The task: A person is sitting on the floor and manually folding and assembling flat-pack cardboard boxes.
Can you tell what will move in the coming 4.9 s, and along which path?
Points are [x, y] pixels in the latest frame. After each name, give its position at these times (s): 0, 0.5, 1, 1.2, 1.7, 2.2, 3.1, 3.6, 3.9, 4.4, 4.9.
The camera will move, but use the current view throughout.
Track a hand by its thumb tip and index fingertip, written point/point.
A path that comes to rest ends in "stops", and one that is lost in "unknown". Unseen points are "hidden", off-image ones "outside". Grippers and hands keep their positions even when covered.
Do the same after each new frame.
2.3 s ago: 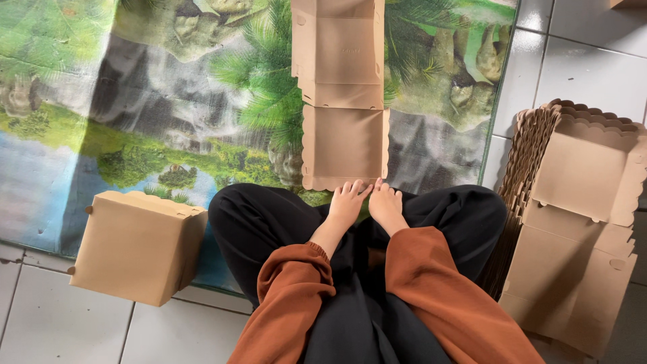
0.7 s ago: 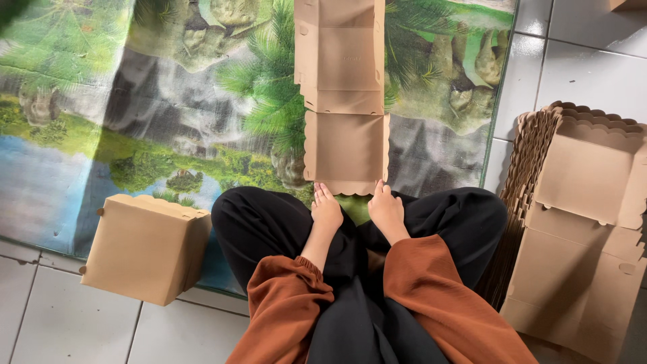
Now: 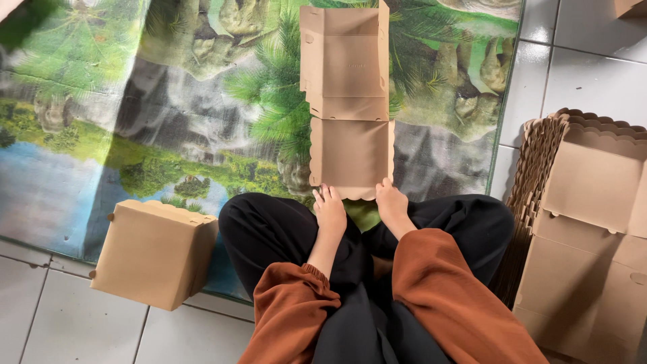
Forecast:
unfolded brown cardboard box with scalloped lid: [350, 105] [354, 107] [355, 109] [356, 108] [355, 107] [354, 108] [358, 109] [355, 109] [358, 118] [322, 122] [322, 141]
left hand: [337, 201]/[329, 187] [359, 197]/[355, 179] [368, 205]/[371, 181] [366, 205]/[372, 182] [366, 199]/[366, 178] [358, 202]/[341, 180] [342, 203]/[342, 178] [335, 196]/[333, 190] [356, 203]/[357, 207] [372, 212]/[374, 206] [342, 194]/[348, 184]
right hand: [378, 202]/[382, 194] [389, 181]/[390, 181] [388, 179]/[390, 175] [373, 193]/[368, 185] [387, 200]/[377, 177] [393, 203]/[391, 175] [390, 198]/[385, 187] [367, 205]/[368, 200] [364, 196]/[375, 199] [379, 191]/[394, 181] [398, 177]/[410, 159]

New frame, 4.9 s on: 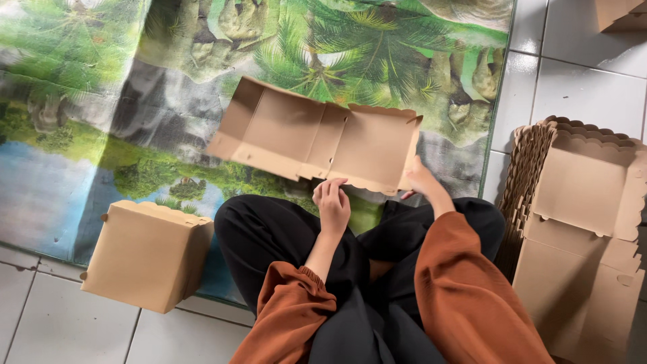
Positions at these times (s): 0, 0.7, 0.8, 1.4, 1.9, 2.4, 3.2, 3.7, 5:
unfolded brown cardboard box with scalloped lid: [321, 140] [330, 153] [330, 153] [327, 153] [327, 152] [327, 153] [327, 153] [327, 152] [359, 150]
left hand: [341, 193]/[347, 182] [339, 197]/[345, 182] [336, 198]/[343, 183] [340, 197]/[344, 186] [349, 194]/[353, 174] [348, 202]/[352, 176] [348, 205]/[352, 174] [349, 201]/[352, 174] [329, 202]/[345, 181]
right hand: [397, 175]/[408, 159] [365, 218]/[361, 213] [365, 214]/[354, 197] [369, 199]/[354, 173] [363, 193]/[354, 174] [374, 187]/[365, 176] [409, 184]/[402, 172] [410, 192]/[405, 171] [380, 213]/[373, 206]

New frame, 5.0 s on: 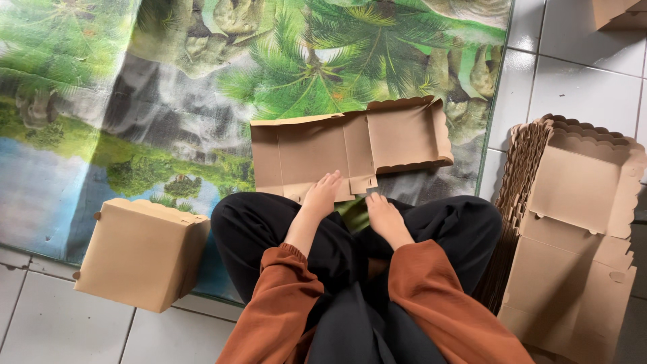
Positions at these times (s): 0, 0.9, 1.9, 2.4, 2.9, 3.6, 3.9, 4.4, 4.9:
unfolded brown cardboard box with scalloped lid: [355, 148] [352, 143] [362, 132] [389, 123] [395, 148] [395, 141] [394, 141] [393, 142] [391, 137]
left hand: [325, 200]/[341, 179] [341, 191]/[351, 176] [336, 185]/[348, 167] [325, 184]/[331, 176] [328, 190]/[328, 176] [341, 183]/[326, 167] [359, 201]/[363, 194] [358, 194]/[368, 180] [357, 197]/[364, 176]
right hand: [376, 211]/[369, 205] [368, 198]/[354, 174] [405, 165]/[385, 153] [411, 167]/[410, 149] [393, 190]/[396, 185] [390, 178]/[387, 172] [388, 190]/[382, 172] [377, 200]/[370, 182] [373, 192]/[367, 174]

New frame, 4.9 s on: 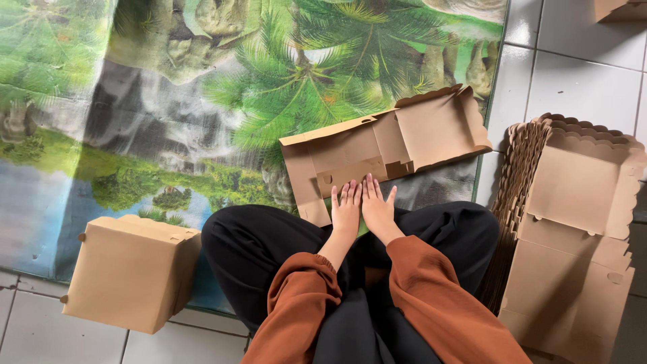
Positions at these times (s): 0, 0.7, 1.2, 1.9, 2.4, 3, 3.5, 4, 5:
unfolded brown cardboard box with scalloped lid: [387, 143] [388, 142] [386, 143] [387, 145] [392, 146] [375, 143] [326, 111] [327, 109] [327, 103]
left hand: [353, 205]/[361, 183] [336, 218]/[333, 186] [336, 214]/[333, 186] [335, 210]/[334, 186] [328, 195]/[316, 187] [349, 211]/[344, 211] [352, 213]/[352, 191] [339, 210]/[338, 186] [352, 212]/[356, 197]
right hand: [370, 200]/[363, 181] [368, 208]/[360, 179] [361, 207]/[341, 185] [382, 194]/[370, 178] [372, 224]/[360, 210] [343, 205]/[364, 191] [374, 174]/[388, 160] [365, 229]/[349, 200] [367, 216]/[361, 196]

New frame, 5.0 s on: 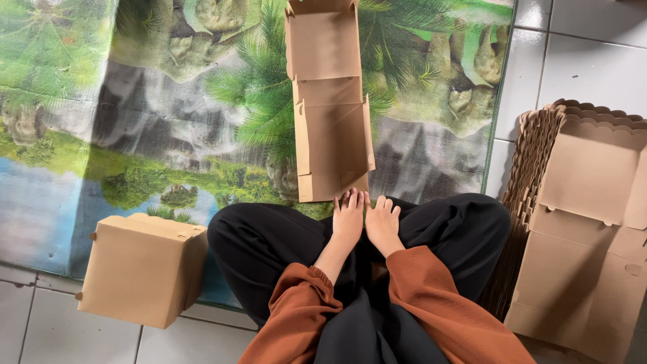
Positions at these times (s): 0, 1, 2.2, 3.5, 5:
unfolded brown cardboard box with scalloped lid: [330, 98] [328, 97] [327, 108] [335, 115] [339, 124]
left hand: [357, 208]/[361, 193] [355, 209]/[362, 189] [306, 188]/[309, 185] [338, 203]/[334, 208] [332, 203]/[329, 202]
right hand: [373, 211]/[366, 192] [364, 190]/[364, 171] [368, 215]/[362, 215] [374, 201]/[367, 192] [341, 211]/[343, 207]

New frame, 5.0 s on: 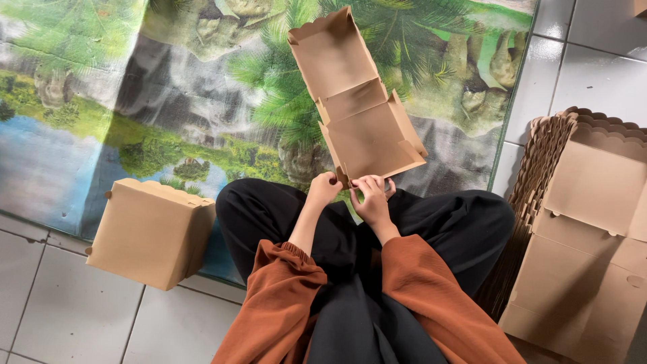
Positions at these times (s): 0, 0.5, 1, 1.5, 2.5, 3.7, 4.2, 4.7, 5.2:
left hand: [341, 184]/[338, 184] [345, 183]/[341, 184] [344, 182]/[341, 181] [346, 180]/[342, 182] [344, 184]/[339, 190] [349, 185]/[345, 186] [349, 179]/[344, 187] [330, 177]/[325, 174] [328, 178]/[322, 172]
right hand: [350, 189]/[352, 185] [357, 181]/[358, 179] [356, 182]/[354, 178] [356, 184]/[354, 179] [348, 183]/[347, 178] [358, 181]/[347, 178] [355, 182]/[348, 176] [403, 157]/[406, 147] [396, 163]/[401, 157]

